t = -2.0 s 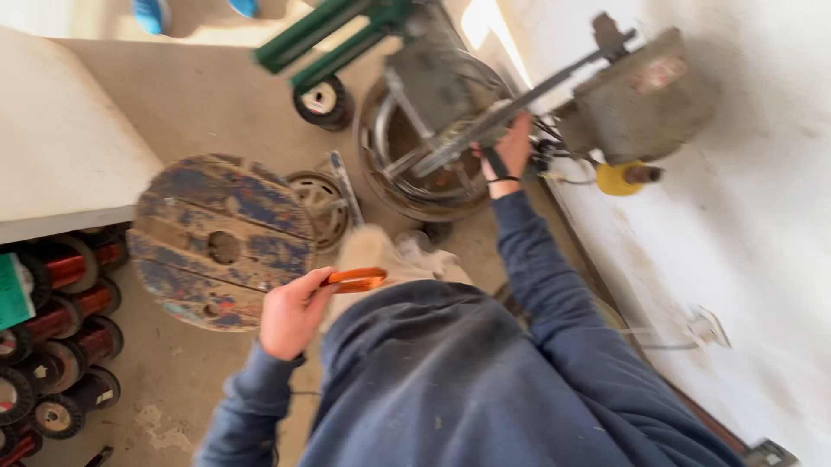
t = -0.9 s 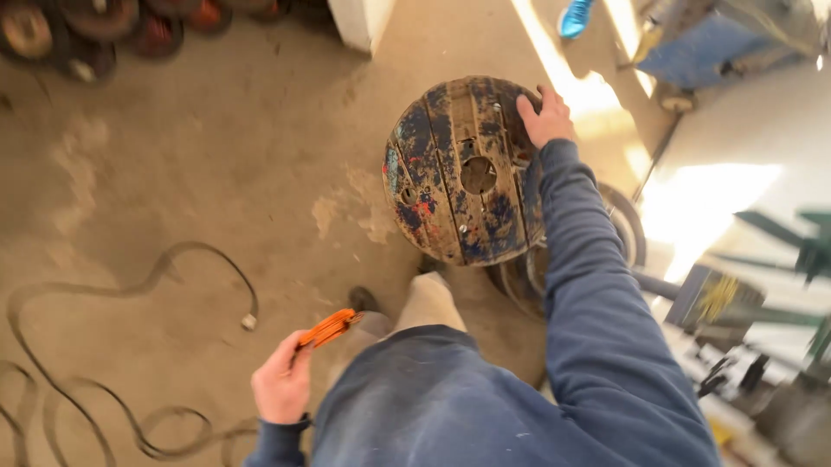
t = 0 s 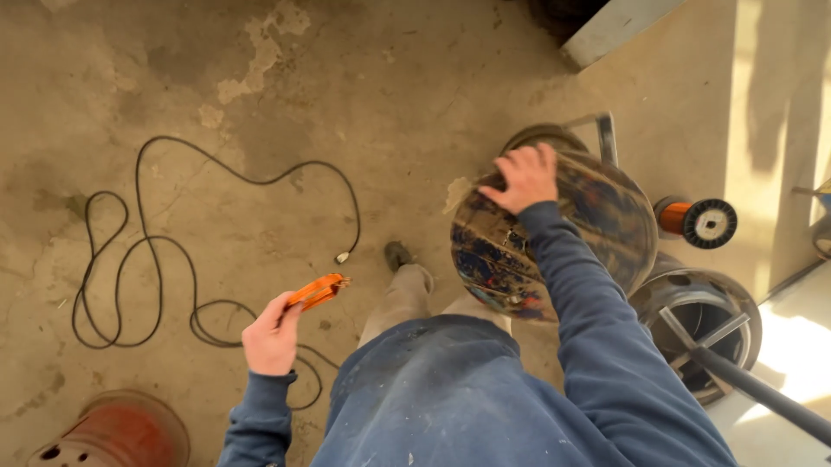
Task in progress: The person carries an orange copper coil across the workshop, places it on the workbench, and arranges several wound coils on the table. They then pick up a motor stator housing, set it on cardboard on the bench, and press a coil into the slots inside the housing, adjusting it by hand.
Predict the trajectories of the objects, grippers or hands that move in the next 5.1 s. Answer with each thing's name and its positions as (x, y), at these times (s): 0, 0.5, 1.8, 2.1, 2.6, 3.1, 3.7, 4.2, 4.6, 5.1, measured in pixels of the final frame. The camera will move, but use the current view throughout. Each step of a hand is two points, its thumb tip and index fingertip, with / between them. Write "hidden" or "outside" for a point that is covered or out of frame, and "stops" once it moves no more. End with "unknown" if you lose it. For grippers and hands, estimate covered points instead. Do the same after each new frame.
stool with round wooden seat: (553, 233) (463, 195) (148, 45) (100, 19) (58, 47) outside outside outside outside outside
bright orange copper coil: (316, 292) (259, 318) outside outside outside outside outside outside outside outside
left hand: (296, 305)/(291, 295) (240, 333)/(237, 325) outside outside outside outside outside outside outside outside
right hand: (481, 190)/(501, 161) (370, 260)/(355, 240) outside outside outside outside outside outside outside outside

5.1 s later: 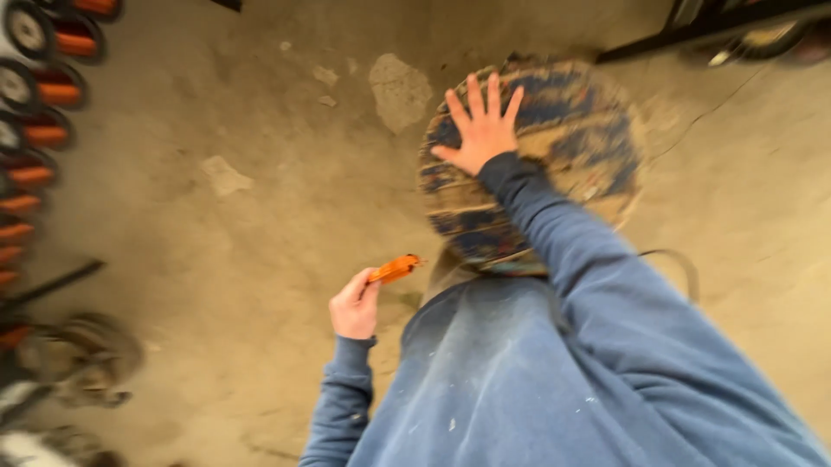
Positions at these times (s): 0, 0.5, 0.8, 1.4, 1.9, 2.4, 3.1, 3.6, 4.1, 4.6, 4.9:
bright orange copper coil: (393, 270) (415, 244) (547, 193) outside outside outside hidden hidden hidden hidden hidden
left hand: (374, 281)/(372, 272) (400, 254)/(402, 242) (534, 199)/(540, 185) outside outside outside outside unknown
right hand: (436, 151)/(451, 89) (465, 177)/(472, 123) (578, 262)/(588, 231) (804, 370)/(804, 360) outside outside outside outside outside outside outside

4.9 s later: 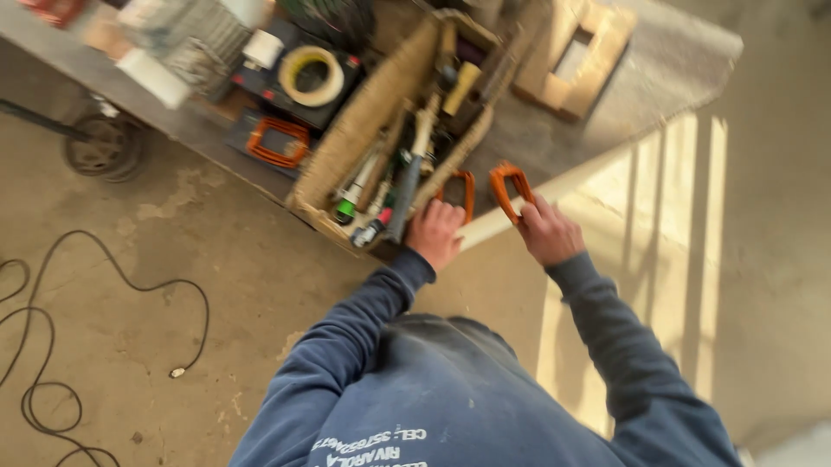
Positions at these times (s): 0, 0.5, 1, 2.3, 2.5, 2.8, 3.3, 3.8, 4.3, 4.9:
bright orange copper coil: (454, 197) (444, 276) (229, 338) outside outside outside outside outside outside outside
bright orange copper coil: (512, 191) (532, 219) (353, 310) outside outside outside outside outside outside outside
bright orange copper coil: (512, 193) (527, 225) (348, 315) outside outside outside outside outside outside outside
left hand: (461, 238)/(459, 214) (429, 280)/(434, 277) (219, 351)/(220, 343) outside outside outside outside outside outside outside
right hand: (518, 221)/(528, 216) (542, 233)/(541, 226) (353, 307)/(362, 311) outside outside outside outside outside outside outside

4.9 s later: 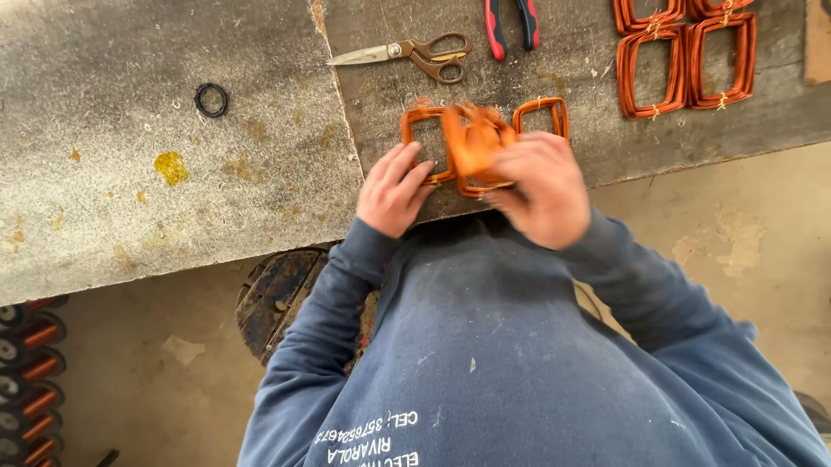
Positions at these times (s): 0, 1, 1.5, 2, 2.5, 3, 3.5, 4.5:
bright orange copper coil: (482, 179) (482, 179) (501, 143) (506, 118) stops
bright orange copper coil: (427, 144) (389, 134) (400, 129) stops
bright orange copper coil: (475, 145) (440, 134) (440, 122) (454, 119) stops
bright orange copper coil: (541, 127) (543, 130) (561, 130) (583, 130) (566, 143) (563, 103) stops
dark red copper coil: (651, 71) (651, 71) (651, 71) (651, 71) (651, 71) (651, 71) (645, 64) (479, 202)
dark red copper coil: (721, 60) (721, 60) (721, 60) (721, 60) (721, 60) (721, 60) (720, 56) (681, 151)
left hand: (427, 187)/(424, 164) (392, 180)/(379, 142) (503, 183)/(515, 129) (477, 178)/(436, 127) (487, 161)/(446, 119) (530, 152)/(508, 100) (645, 119)/(651, 95) (437, 213)/(446, 194)
right hand: (486, 195)/(498, 172) (511, 183)/(530, 151) (582, 170)/(576, 156) (601, 167)/(586, 142) (601, 164)/(582, 164) (625, 105)/(610, 88) (707, 116)/(726, 75) (702, 151)/(693, 135)

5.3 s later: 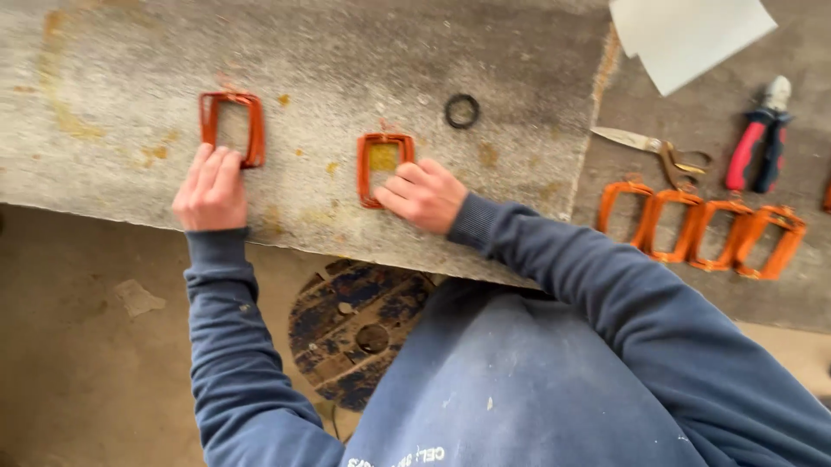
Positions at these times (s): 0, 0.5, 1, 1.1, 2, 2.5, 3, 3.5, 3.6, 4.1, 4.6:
dark red copper coil: (232, 128) (186, 149) stops
dark red copper coil: (386, 169) (306, 119) (255, 116) stops
dark red copper coil: outside outside outside outside outside outside (823, 167) outside (772, 165) (376, 140) (352, 152)
dark red copper coil: outside outside outside outside outside outside outside outside outside (625, 142) (423, 150)
small black ring: (461, 110) (461, 110) (461, 110) (454, 112) outside stops
left hand: (233, 164)/(237, 152) (339, 163)/(305, 107) (422, 153)/(422, 105) (452, 133)/(462, 95) outside outside/(830, 203) (825, 211)/(816, 195) outside (807, 179)/(780, 166) (379, 164)/(371, 171) (361, 193)/(355, 160)
right hand: (394, 197)/(379, 187) (413, 210)/(396, 186) outside outside outside outside outside outside outside (653, 141)/(635, 140) (429, 193)/(426, 182)

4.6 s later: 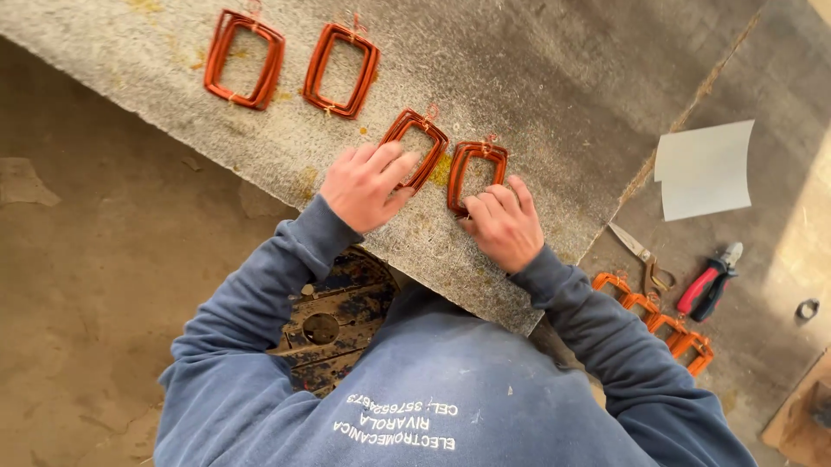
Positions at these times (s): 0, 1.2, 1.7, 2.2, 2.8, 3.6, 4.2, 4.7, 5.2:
dark red copper coil: (244, 60) (207, 39) outside hidden hidden hidden hidden hidden hidden
dark red copper coil: (412, 150) (346, 40) (346, 40) (346, 40) hidden hidden hidden hidden hidden
dark red copper coil: (476, 178) outside outside outside hidden hidden hidden hidden hidden
left hand: (407, 192)/(417, 160) (265, 84)/(231, 34) (191, 38)/outside unknown
right hand: (466, 218)/(469, 207) (408, 53)/(408, 26) (445, 116)/(445, 71) (815, 405)/(827, 402) outside outside outside outside outside

